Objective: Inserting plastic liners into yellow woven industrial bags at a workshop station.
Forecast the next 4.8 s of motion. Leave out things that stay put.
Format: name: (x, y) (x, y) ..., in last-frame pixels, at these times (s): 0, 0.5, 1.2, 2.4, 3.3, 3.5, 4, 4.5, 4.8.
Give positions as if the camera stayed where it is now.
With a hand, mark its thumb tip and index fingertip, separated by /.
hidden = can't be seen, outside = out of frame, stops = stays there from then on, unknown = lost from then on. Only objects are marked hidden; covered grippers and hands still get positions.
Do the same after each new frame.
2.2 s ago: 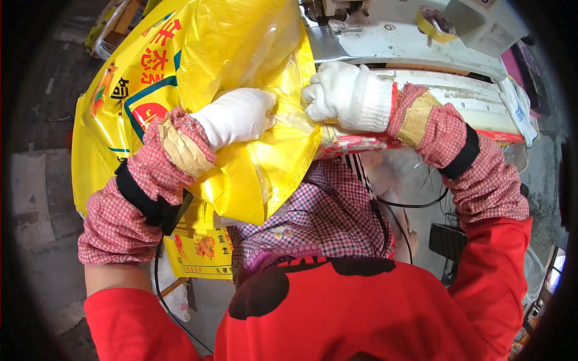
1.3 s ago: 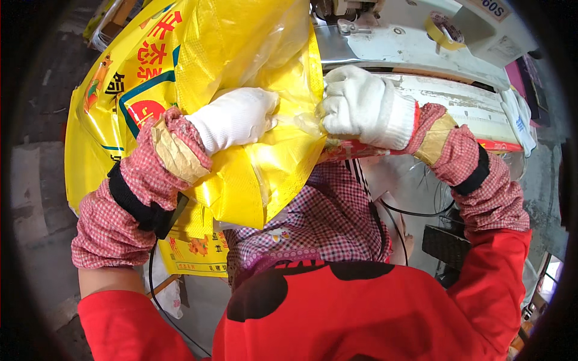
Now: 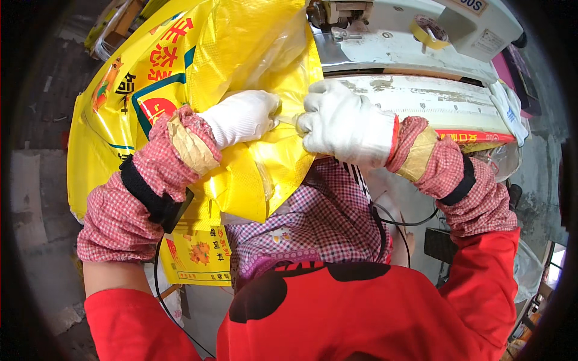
yellow printed woven bag: (203, 97) (207, 96) (208, 89) (214, 88) (191, 46) (196, 44) (203, 31) (211, 15) (231, 4)
left hand: (274, 124)/(268, 116) (270, 126)/(263, 119) (267, 130)/(262, 117) (312, 152)/(306, 152) (270, 63)/(296, 43) (271, 49)/(298, 30) (296, 46)/(298, 32) (295, 25)/(288, 16) (296, 79)/(290, 52)
right hand: (326, 142)/(321, 138) (339, 143)/(338, 142) (337, 141)/(334, 140) (317, 115)/(310, 130) (297, 98)/(296, 108) (290, 88)/(290, 99) (337, 100)/(329, 99) (324, 54)/(322, 62) (318, 44)/(318, 52)

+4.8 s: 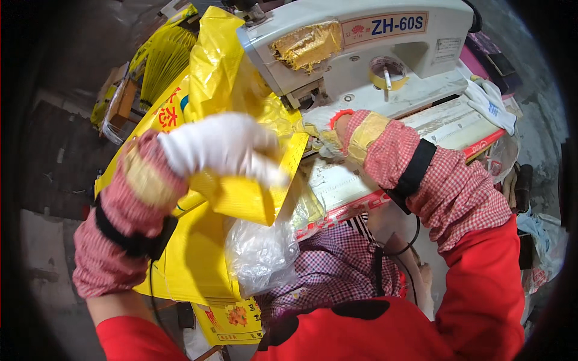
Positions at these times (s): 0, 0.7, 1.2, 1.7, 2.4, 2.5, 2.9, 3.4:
yellow printed woven bag: (212, 108) (188, 118) (192, 132) (169, 146) (163, 163) (161, 165) (160, 166) (138, 173)
left hand: (274, 184)/(268, 152) (282, 172)/(278, 165) (277, 153)/(282, 148) (226, 187)/(222, 185) (211, 226)/(210, 224) (210, 227)/(209, 225) (202, 236)/(201, 233) (84, 201)/(69, 190)
right hand: (294, 126)/(297, 132) (291, 142)/(296, 146) (289, 148)/(297, 149) (275, 39)/(274, 20) (233, 5)/outside (234, 5)/outside (234, 6)/outside (245, 188)/(227, 163)

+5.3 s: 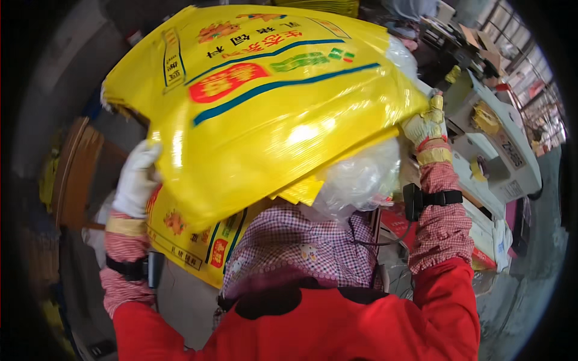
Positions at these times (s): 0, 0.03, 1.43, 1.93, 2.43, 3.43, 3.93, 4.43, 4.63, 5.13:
yellow printed woven bag: (266, 104) (255, 107) (152, 217) (149, 217) (161, 216) (180, 216) (182, 214) (187, 223) stops
clear plastic liner: hidden hidden (409, 97) (409, 97) (409, 97) (409, 97) (409, 97) (409, 97) (409, 97) (350, 132)
left hand: (155, 149)/(171, 142) (140, 156)/(153, 147) (183, 299)/(185, 298) (163, 293)/(169, 296) (185, 286)/(192, 286) (227, 275)/(230, 277) (223, 277)/(220, 277) (164, 232)/(159, 230) (159, 139)/(157, 123) (330, 119)/(325, 121)
right hand: (435, 92)/(400, 87) (430, 91)/(397, 87) (246, 159)/(240, 136) (201, 170)/(211, 162) (231, 163)/(237, 168) (272, 153)/(271, 155) (272, 159)/(271, 162) (308, 269)/(291, 248) (380, 156)/(376, 142) (379, 166)/(384, 151)

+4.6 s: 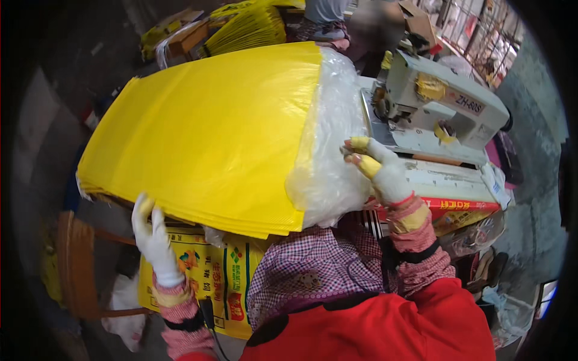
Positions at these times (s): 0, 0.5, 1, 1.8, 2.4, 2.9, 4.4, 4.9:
yellow printed woven bag: (212, 140) (212, 140) (212, 140) (216, 130) (226, 130) (243, 133) (274, 174) (276, 180)
clear plastic liner: (332, 135) (339, 140) (321, 120) (316, 115) (296, 109) (363, 103) (370, 177) (375, 179)
left hand: (156, 214)/(149, 199) (300, 146)/(296, 149) (270, 125)/(264, 138) (333, 91)/(330, 89) (303, 28)/(303, 28) outside (350, 96)/(354, 93) (364, 110)/(363, 103)
right hand: (354, 160)/(346, 150) (357, 168)/(356, 154) (286, 184)/(269, 186) (241, 112)/(238, 109) (239, 138)/(234, 132) (326, 201)/(314, 188) (389, 228)/(383, 223) (401, 234)/(393, 224)

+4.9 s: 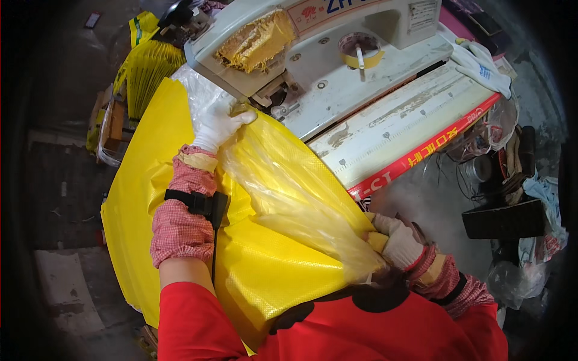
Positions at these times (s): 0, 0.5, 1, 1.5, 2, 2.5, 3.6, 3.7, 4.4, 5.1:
yellow printed woven bag: (235, 226) (230, 229) (212, 209) (232, 207) (211, 200) (222, 198) (201, 199) (195, 190) (207, 188) (205, 170)
clear plastic liner: (294, 203) (292, 200) (269, 166) (301, 165) hidden hidden hidden hidden hidden hidden
left hand: (248, 111)/(245, 101) (248, 108)/(250, 99) (222, 78)/(222, 74) (226, 132)/(222, 123) (319, 260)/(299, 248) (224, 328)/(187, 306) (311, 317)/(300, 304) (311, 307)/(298, 292) (316, 298)/(305, 292) (332, 285)/(321, 277)
right hand: (365, 236)/(353, 222) (366, 243)/(363, 234) (328, 221)/(334, 205) (280, 141)/(269, 131) (265, 137)/(263, 131) (278, 145)/(269, 138) (277, 163)/(277, 153) (276, 163)/(276, 154) (265, 172)/(265, 163) (256, 174)/(258, 166)

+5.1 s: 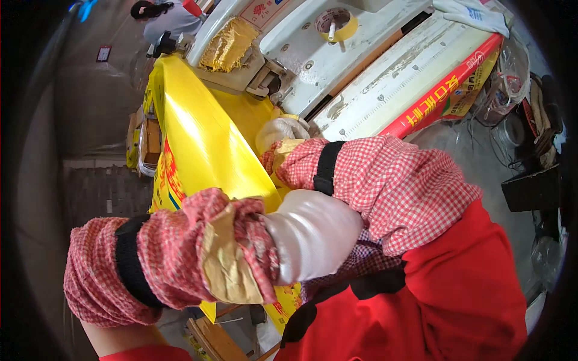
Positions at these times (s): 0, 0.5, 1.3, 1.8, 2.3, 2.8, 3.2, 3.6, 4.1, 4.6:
yellow printed woven bag: (208, 153) (209, 164) (181, 133) (152, 161) (173, 186) (223, 212) (203, 257) (218, 249) (230, 317) (264, 305)
left hand: (331, 252)/(321, 244) (199, 193)/(211, 175) (237, 117)/(233, 111) (102, 258)/(93, 246) (165, 253)/(174, 233) (184, 292)/(186, 284) (239, 314)/(232, 307) (233, 319)/(234, 306) outside (333, 353)/(333, 352)
right hand: (267, 157)/(270, 150) (275, 165)/(281, 155) (259, 152)/(258, 122) (216, 180)/(222, 172) (244, 229)/(254, 208) (257, 333)/(244, 311) (214, 96)/(206, 92) (323, 118)/(319, 94) (234, 253)/(231, 257) (247, 266)/(252, 267)

